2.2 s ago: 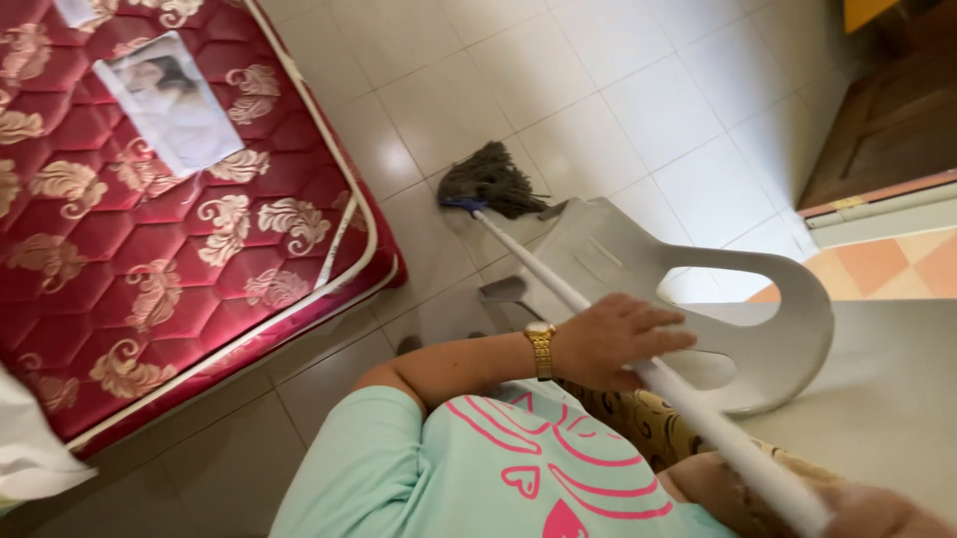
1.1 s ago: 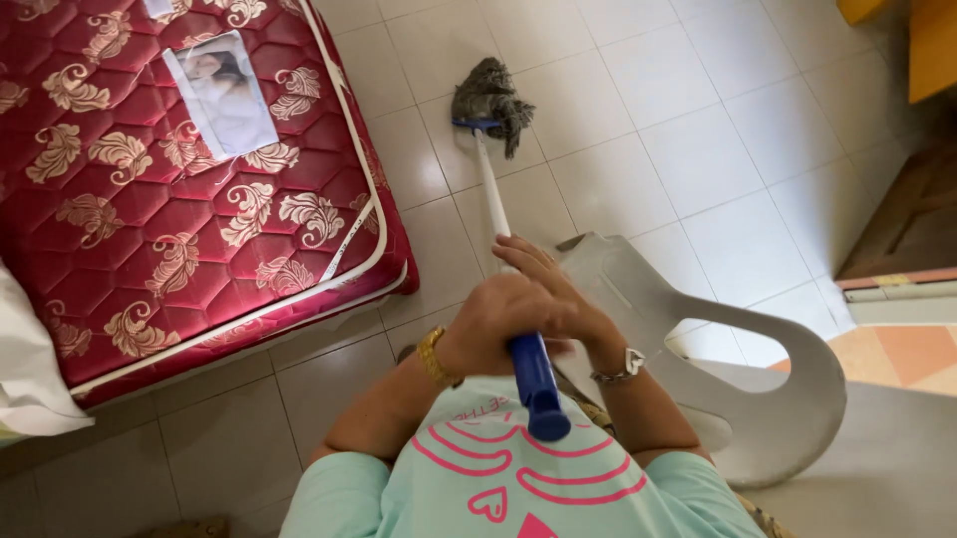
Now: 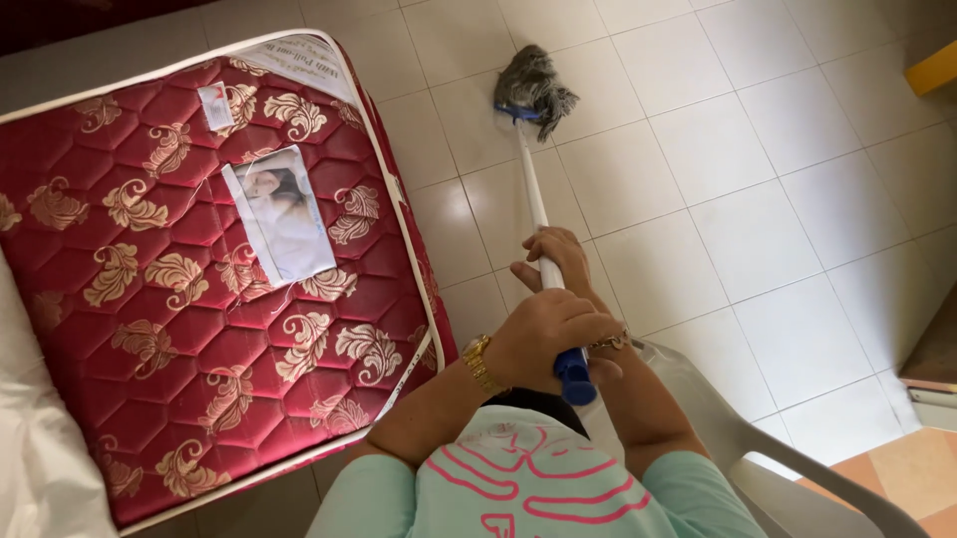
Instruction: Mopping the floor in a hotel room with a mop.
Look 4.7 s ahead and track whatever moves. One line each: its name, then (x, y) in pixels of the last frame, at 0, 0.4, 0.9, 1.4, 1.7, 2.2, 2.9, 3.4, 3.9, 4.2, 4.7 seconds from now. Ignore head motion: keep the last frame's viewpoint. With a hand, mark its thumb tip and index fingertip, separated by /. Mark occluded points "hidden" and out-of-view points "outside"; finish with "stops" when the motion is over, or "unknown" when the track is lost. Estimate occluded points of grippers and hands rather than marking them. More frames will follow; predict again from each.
string mop with white and blue handle: (540, 220) (538, 108) outside outside outside outside outside outside outside outside outside
left hand: (613, 372)/(612, 334) (639, 231)/(614, 201) (695, 6)/outside outside outside outside outside outside outside outside outside
right hand: (508, 266)/(534, 260) (514, 183)/(537, 178) (556, 54)/(574, 44) outside outside outside outside outside outside outside outside

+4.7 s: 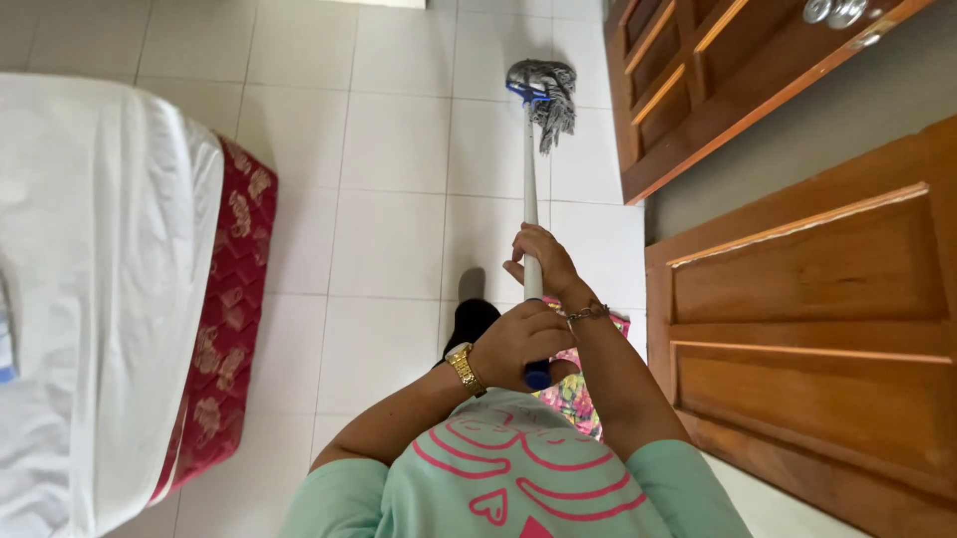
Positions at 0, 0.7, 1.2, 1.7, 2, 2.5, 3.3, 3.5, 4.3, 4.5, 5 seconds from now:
string mop with white and blue handle: (531, 214) (537, 66) (488, 7) outside outside outside outside outside outside outside outside
left hand: (572, 366)/(575, 344) (572, 182)/(574, 141) (519, 100)/(515, 59) outside outside outside outside outside outside outside outside
right hand: (507, 262)/(521, 257) (515, 138)/(525, 130) (502, 53)/(491, 62) (341, 35)/(350, 20) (268, 63)/(274, 42) outside outside outside outside outside outside

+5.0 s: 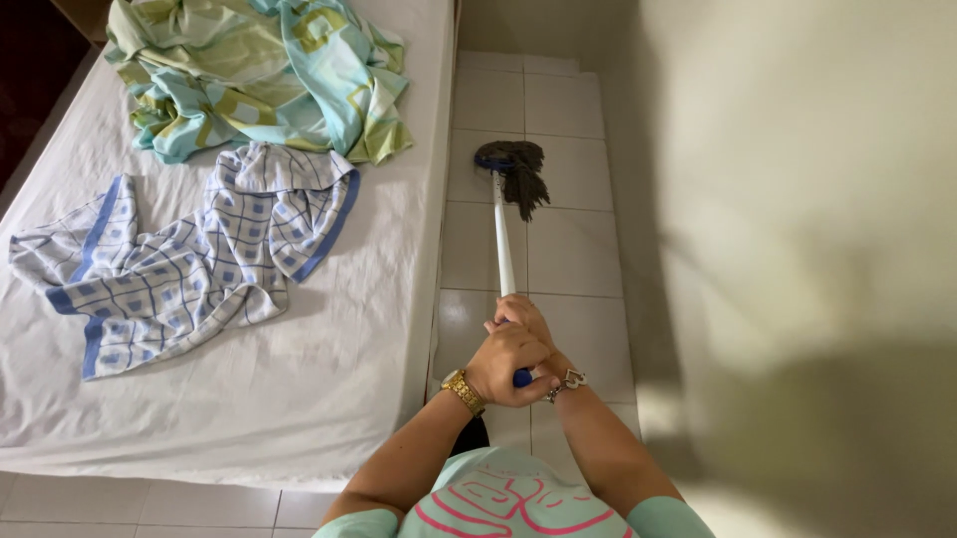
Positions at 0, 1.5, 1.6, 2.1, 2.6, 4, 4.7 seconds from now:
string mop with white and blue handle: (505, 266) (517, 65) (524, 47) outside outside outside outside
left hand: (551, 381)/(534, 369) (551, 119)/(543, 115) (559, 98)/(550, 96) (582, 23)/(577, 21) outside (674, 16)/(662, 16) outside
right hand: (485, 323)/(503, 321) (501, 133)/(512, 127) (507, 114)/(517, 107) (531, 42)/(529, 41) outside (602, 27)/(614, 18) (547, 58)/(542, 46)

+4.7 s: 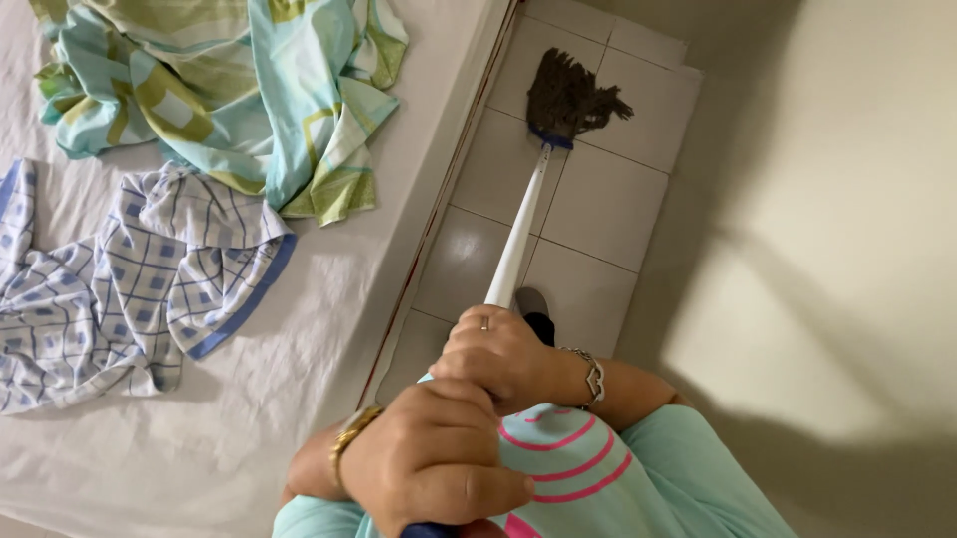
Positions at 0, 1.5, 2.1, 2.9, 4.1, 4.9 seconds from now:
string mop with white and blue handle: (510, 263) (557, 147) (297, 325) (493, 166) (594, 165) (348, 418)
left hand: (500, 522)/(522, 488) (564, 279)/(568, 270) outside (463, 371)/(433, 335) (572, 295)/(574, 293) outside
right hand: (442, 388)/(438, 370) (515, 215)/(527, 214) (262, 400)/(249, 381) (407, 253)/(427, 245) (533, 227)/(543, 228) (249, 491)/(249, 485)

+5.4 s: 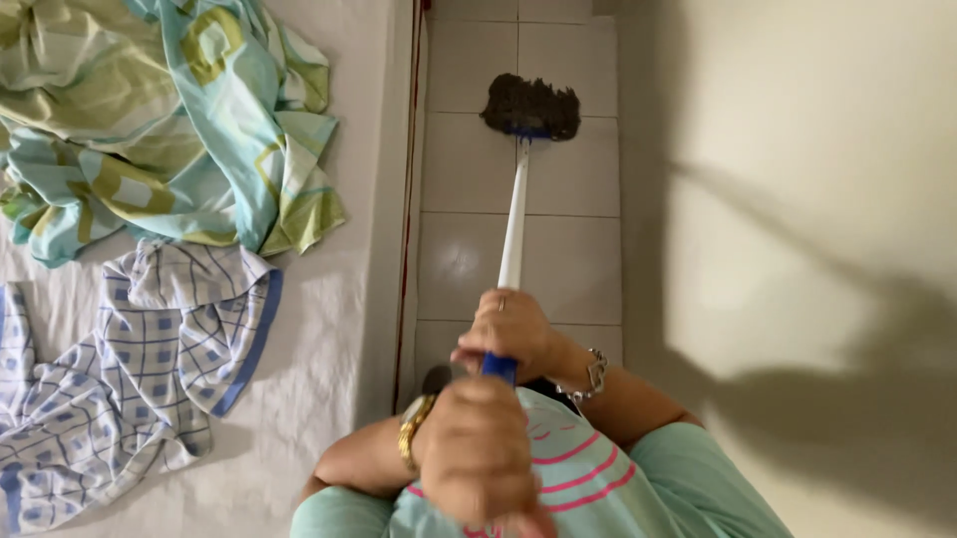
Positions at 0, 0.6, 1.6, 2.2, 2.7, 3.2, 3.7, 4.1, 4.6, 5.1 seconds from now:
string mop with white and blue handle: (513, 248) (559, 185) outside (554, 298) (577, 214) (552, 327) (515, 472) outside outside outside
left hand: (540, 504)/(526, 477) (580, 320)/(583, 309) outside outside/(570, 492) (576, 369)/(579, 363) (530, 494)/(536, 487) outside outside outside outside
right hand: (453, 356)/(464, 344) (520, 268)/(527, 265) outside (501, 368)/(509, 368) (543, 309)/(544, 314) (522, 424)/(517, 422) outside outside outside outside

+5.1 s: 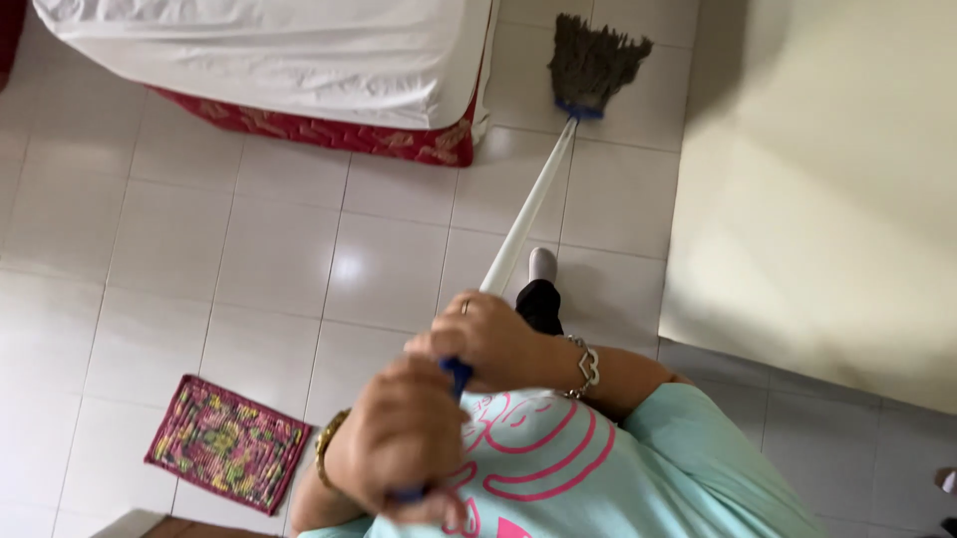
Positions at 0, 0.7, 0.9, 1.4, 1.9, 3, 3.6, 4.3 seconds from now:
string mop with white and blue handle: (511, 245) (542, 191) (585, 108) outside outside outside (614, 53) (360, 274)
left hand: (465, 491)/(456, 451) (539, 400)/(525, 379) (591, 246)/(582, 231) (684, 127)/(681, 82) outside (677, 52)/(674, 31) (641, 252)/(642, 202) outside/(281, 526)
right hand: (435, 371)/(417, 348) (477, 311)/(483, 296) (518, 194)/(536, 189) (568, 112)/(584, 105) (607, 19)/outside (603, 27)/(616, 22) (533, 163)/(550, 155) (305, 372)/(320, 360)

